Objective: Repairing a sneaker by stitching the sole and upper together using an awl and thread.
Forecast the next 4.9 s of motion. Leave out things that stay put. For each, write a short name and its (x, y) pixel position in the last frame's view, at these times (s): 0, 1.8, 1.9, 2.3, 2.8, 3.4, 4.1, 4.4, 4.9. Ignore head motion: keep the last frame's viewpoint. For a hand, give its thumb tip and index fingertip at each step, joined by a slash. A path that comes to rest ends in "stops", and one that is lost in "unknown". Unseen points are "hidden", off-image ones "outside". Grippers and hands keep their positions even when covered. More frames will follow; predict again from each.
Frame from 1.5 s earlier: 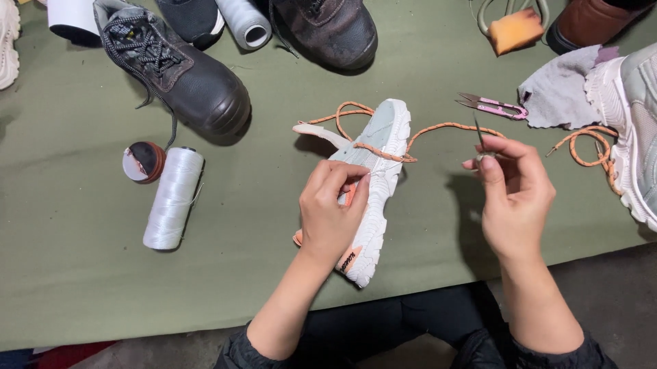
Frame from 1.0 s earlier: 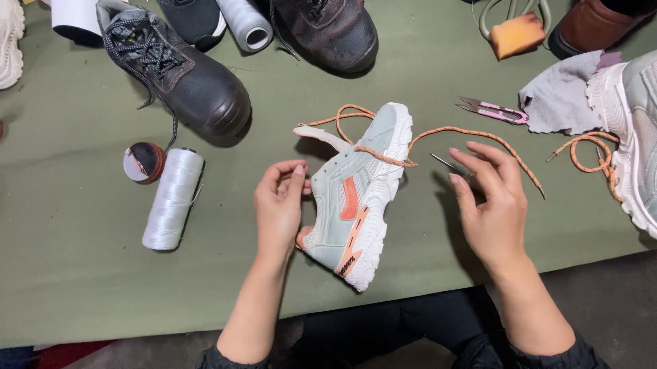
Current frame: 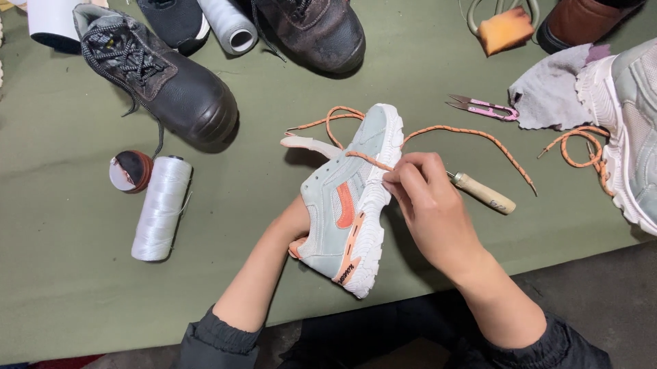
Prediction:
left hand: (355, 197)/(360, 168) (336, 204)/(351, 175) (341, 206)/(357, 178) (348, 205)/(361, 181) (351, 205)/(363, 188) (353, 206)/(363, 194) (355, 205)/(362, 201) (356, 205)/(362, 204) (357, 206)/(361, 209)

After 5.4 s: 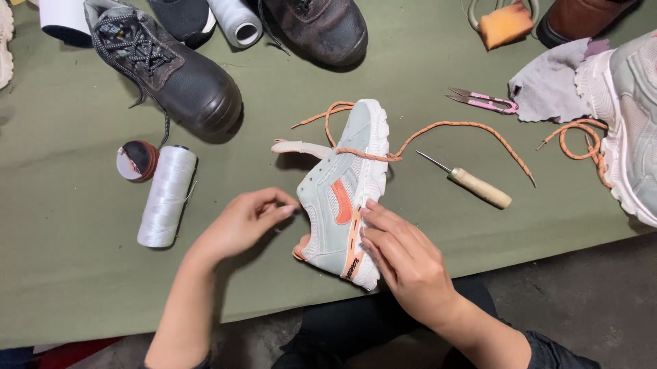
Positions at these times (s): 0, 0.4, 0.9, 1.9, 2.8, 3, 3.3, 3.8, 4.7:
left hand: (290, 209)/(294, 213) (289, 224)/(291, 208) (336, 194)/(342, 171) (336, 196)/(346, 176) (349, 196)/(355, 180) (358, 226)/(361, 206) (329, 238)/(342, 212) (348, 224)/(353, 208) (368, 214)/(366, 211)
right hand: (369, 240)/(366, 237) (377, 246)/(376, 243) (363, 256)/(363, 253) (360, 254)/(357, 253) (371, 249)/(364, 252) (386, 249)/(372, 251) (390, 244)/(376, 245) (399, 238)/(383, 238) (380, 243)/(374, 240)

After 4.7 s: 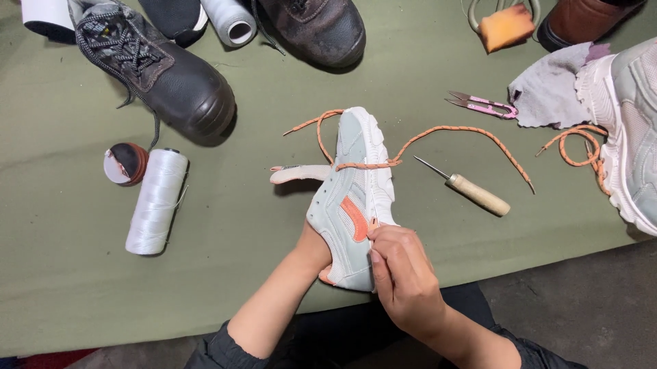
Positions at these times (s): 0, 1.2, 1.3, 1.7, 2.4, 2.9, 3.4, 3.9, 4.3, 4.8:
grey-green sneaker with orange lace: (353, 198) (363, 208) (365, 203) (345, 181) (343, 172) (350, 170) stops
wooden-handled awl: (467, 189) (483, 189) (470, 191) (397, 198) (453, 194) (375, 189) (369, 187) (368, 184) (365, 185) (400, 222)
left hand: (364, 219)/(362, 217) (354, 231)/(346, 240) (356, 230)/(349, 232) (324, 188)/(317, 180) (324, 173)/(325, 144) (354, 187)/(343, 169) (350, 184)/(333, 180) (350, 183)/(335, 179) (349, 183)/(333, 179) (354, 186)/(342, 187)
right hand: (378, 254)/(371, 249) (487, 204)/(486, 177) (471, 209)/(470, 179) (370, 207)/(377, 204) (442, 197)/(448, 159) (409, 230)/(386, 195) (402, 228)/(380, 193) (401, 226)/(380, 192) (398, 227)/(377, 191) (410, 236)/(374, 194)

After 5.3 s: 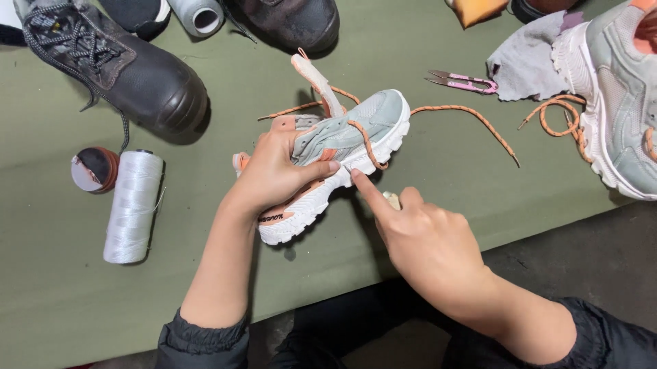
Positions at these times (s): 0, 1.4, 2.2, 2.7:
wooden-handled awl: (389, 199) (399, 200) (391, 179) (358, 178)
right hand: (400, 219)/(361, 178) (398, 215)/(367, 177) (434, 194)/(377, 174) (415, 205)/(372, 186)

